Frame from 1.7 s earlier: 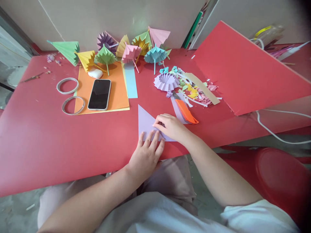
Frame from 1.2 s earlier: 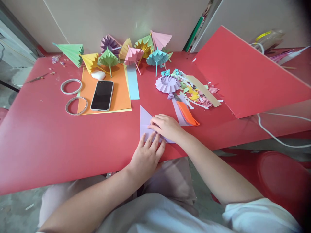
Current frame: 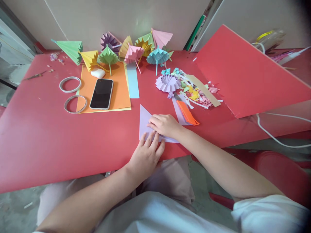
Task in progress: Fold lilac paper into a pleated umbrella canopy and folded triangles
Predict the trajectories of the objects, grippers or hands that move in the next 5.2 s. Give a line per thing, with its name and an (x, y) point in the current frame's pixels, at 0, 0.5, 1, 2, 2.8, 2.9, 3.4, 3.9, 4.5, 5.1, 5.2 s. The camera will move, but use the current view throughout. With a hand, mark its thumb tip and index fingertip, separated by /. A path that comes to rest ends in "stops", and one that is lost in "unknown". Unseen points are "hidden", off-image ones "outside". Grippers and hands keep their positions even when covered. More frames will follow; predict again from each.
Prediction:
right hand: (148, 123)/(152, 125) (148, 124)/(152, 125) (148, 123)/(152, 125) (147, 123)/(152, 124) (147, 123)/(152, 125) (147, 123)/(151, 125) (148, 123)/(152, 123) (176, 151)/(163, 143) (175, 151)/(164, 141) (191, 148)/(180, 139) (191, 150)/(180, 139)

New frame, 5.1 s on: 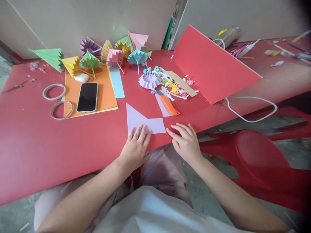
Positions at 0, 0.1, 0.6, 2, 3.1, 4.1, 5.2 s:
lilac paper sheet: (142, 122) (142, 122) (142, 123) (142, 124) (154, 134) (143, 129) (134, 147)
right hand: (175, 136)/(165, 130) (174, 138)/(164, 129) (159, 141)/(150, 133) (172, 139)/(162, 133) (160, 145)/(165, 137) (132, 137)/(140, 114) (141, 140)/(139, 143)

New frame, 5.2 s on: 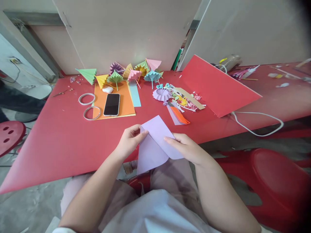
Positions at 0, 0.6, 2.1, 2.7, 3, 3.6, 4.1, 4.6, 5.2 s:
lilac paper sheet: (156, 142) (160, 136) (170, 137) (166, 144) (159, 139) (152, 133) stops
left hand: (149, 130)/(146, 134) (145, 127)/(143, 128) (149, 131)/(148, 129) (148, 128)/(143, 124) (141, 125)/(134, 112) (149, 141)/(151, 136) (144, 138)/(149, 134) (142, 139)/(148, 134) (145, 141)/(148, 139)
right hand: (162, 136)/(159, 141) (164, 132)/(163, 128) (175, 132)/(173, 128) (170, 134)/(171, 133) (163, 130)/(162, 128) (160, 140)/(155, 132) (151, 129)/(147, 121) (150, 131)/(148, 122) (148, 129)/(144, 121)

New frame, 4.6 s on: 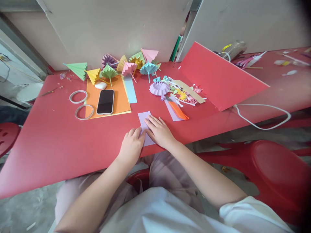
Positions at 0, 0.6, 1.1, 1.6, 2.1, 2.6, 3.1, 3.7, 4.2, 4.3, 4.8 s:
left hand: (138, 138)/(144, 132) (141, 140)/(144, 137) (141, 140)/(144, 139) (142, 140)/(143, 140) (142, 141)/(143, 136) stops

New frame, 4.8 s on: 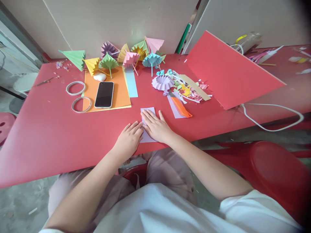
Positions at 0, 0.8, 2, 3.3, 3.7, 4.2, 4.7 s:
right hand: (143, 124)/(140, 113) (143, 126)/(141, 114) (143, 131)/(142, 116) unknown

